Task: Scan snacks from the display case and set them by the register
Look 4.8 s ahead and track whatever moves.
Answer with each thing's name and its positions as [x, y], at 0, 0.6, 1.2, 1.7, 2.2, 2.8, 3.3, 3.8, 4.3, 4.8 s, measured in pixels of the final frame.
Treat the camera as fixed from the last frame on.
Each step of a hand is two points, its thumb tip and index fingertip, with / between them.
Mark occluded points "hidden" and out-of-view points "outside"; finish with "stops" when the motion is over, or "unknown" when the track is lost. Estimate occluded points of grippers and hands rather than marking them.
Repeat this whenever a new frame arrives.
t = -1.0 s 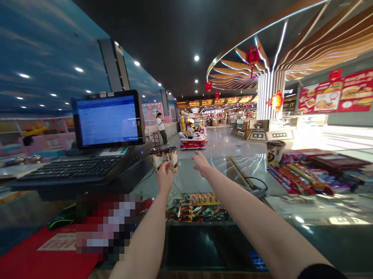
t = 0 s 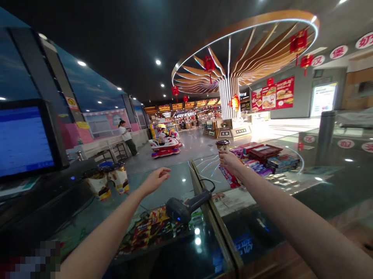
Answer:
white and yellow drink cup with dark lid: [223, 148] [223, 150] [223, 150] [213, 153] [193, 162] [170, 173] [161, 178] [164, 181] [166, 184] [170, 185]
left hand: [170, 176]/[171, 172] [214, 156]/[210, 147] [221, 154]/[221, 146] [211, 156]/[212, 147] [189, 165]/[191, 155] [164, 177]/[163, 163] [154, 174]/[155, 166] unknown
right hand: [219, 156]/[218, 152] [231, 148]/[231, 144] [228, 150]/[226, 144] [218, 154]/[216, 150] [198, 162]/[193, 156] [173, 173]/[170, 167] [166, 177]/[161, 169] [174, 182]/[174, 173] [177, 181]/[179, 174] [183, 180]/[183, 175]

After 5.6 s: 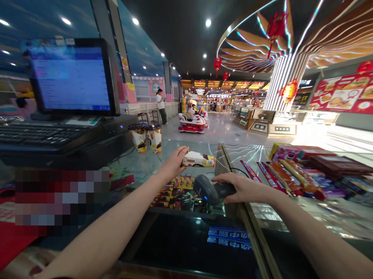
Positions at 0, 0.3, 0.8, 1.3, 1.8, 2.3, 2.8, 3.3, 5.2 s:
white and yellow drink cup with dark lid: [198, 160] [195, 159] [188, 153] [188, 154] [188, 155] [191, 157] [192, 156] [200, 152] [163, 142]
black handheld barcode scanner: [212, 190] [216, 184] [222, 173] [222, 174] [218, 184] [215, 189] stops
left hand: [184, 166]/[190, 150] [182, 164]/[188, 151] [176, 160]/[180, 146] [176, 160]/[180, 147] [176, 160]/[181, 147] [176, 160]/[185, 148] [178, 158]/[186, 144] [181, 151]/[193, 141] [162, 149]/[165, 134]
right hand: [225, 203]/[212, 182] [228, 195]/[217, 179] [232, 185]/[223, 172] [232, 185]/[223, 172] [229, 195]/[216, 175] [225, 169]/[218, 163] [206, 162]/[198, 156] [210, 162]/[204, 151] [164, 145]/[165, 141]

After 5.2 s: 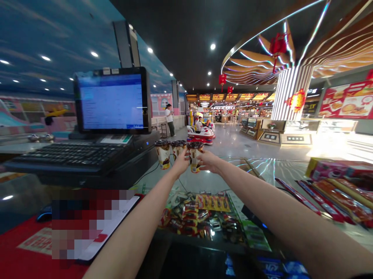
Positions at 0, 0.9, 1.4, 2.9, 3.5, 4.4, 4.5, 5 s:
slim red candy bar: hidden hidden hidden [301, 190] [291, 188] [267, 172] [262, 172] [255, 176]
left hand: [191, 164]/[192, 148] [192, 163]/[191, 153] [192, 164]/[191, 153] [256, 163]/[252, 165] [249, 163]/[254, 171] [251, 169]/[249, 168] [252, 170]/[248, 166] [250, 174]/[247, 170]
right hand: [194, 159]/[194, 155] [193, 159]/[193, 152] [195, 160]/[195, 152] [300, 174]/[291, 166] [289, 187]/[282, 178] [276, 177]/[268, 168] [272, 177]/[262, 168] [262, 178]/[252, 170]

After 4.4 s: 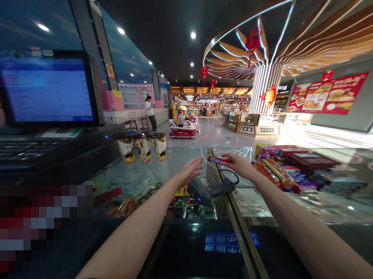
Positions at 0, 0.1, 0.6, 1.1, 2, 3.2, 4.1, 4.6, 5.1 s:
black handheld barcode scanner: [207, 191] [207, 191] [207, 191] [207, 191] [205, 191] [204, 180] [203, 190] [198, 195] [198, 195]
slim red candy bar: [218, 161] [213, 162] [205, 165] [205, 162] [182, 167] [175, 164] [174, 164] [175, 167] [165, 170]
left hand: [201, 159]/[204, 159] [202, 160]/[203, 157] [202, 164]/[201, 161] [194, 162]/[193, 159] [171, 168]/[171, 164] [164, 166]/[164, 162] [164, 166]/[163, 162] [164, 167]/[163, 164] [159, 170]/[160, 167]
right hand: [225, 165]/[221, 157] [221, 165]/[215, 158] [211, 166]/[205, 160] [219, 165]/[214, 160] [219, 201]/[204, 187] [216, 191]/[207, 179] [217, 201]/[206, 186] [196, 170]/[192, 167] [181, 172]/[180, 177]

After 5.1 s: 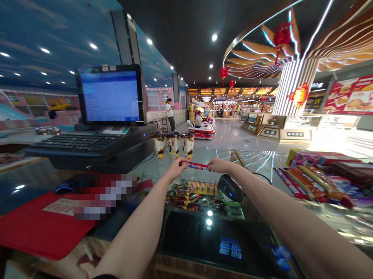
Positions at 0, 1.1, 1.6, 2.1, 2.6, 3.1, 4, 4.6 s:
slim red candy bar: [195, 165] [188, 167] [180, 167] [172, 167] [166, 164] [164, 162] [161, 158] [161, 158]
left hand: [189, 165]/[189, 162] [194, 173]/[200, 166] [180, 173]/[190, 166] [169, 175]/[178, 167] [163, 172]/[170, 165] [160, 170]/[165, 164] [166, 170]/[172, 162] [204, 165]/[207, 162]
right hand: [209, 168]/[208, 173] [216, 166]/[212, 163] [205, 163]/[200, 162] [185, 174]/[181, 169] [174, 172]/[172, 168] [168, 170]/[168, 167] [182, 166]/[180, 163] [223, 164]/[216, 161]

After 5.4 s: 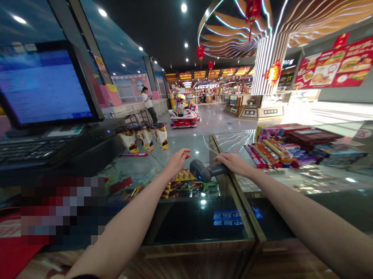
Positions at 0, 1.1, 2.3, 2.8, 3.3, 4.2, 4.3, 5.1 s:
black handheld barcode scanner: [206, 170] [205, 207] [208, 205] stops
slim red candy bar: [251, 155] [251, 155] hidden [243, 149] [225, 153] [195, 163] [199, 163] [194, 155]
left hand: [186, 153]/[191, 152] [186, 156]/[191, 155] [186, 156]/[191, 155] [189, 157]/[193, 156] [190, 159]/[194, 156] [190, 165]/[194, 161] [190, 165]/[194, 161] [183, 160]/[188, 154]
right hand: [217, 158]/[214, 165] [219, 182]/[219, 192] [230, 149]/[229, 152] [246, 157]/[238, 152] [233, 158]/[222, 152] [208, 165]/[200, 151] [213, 165]/[205, 154] [211, 158]/[208, 154]

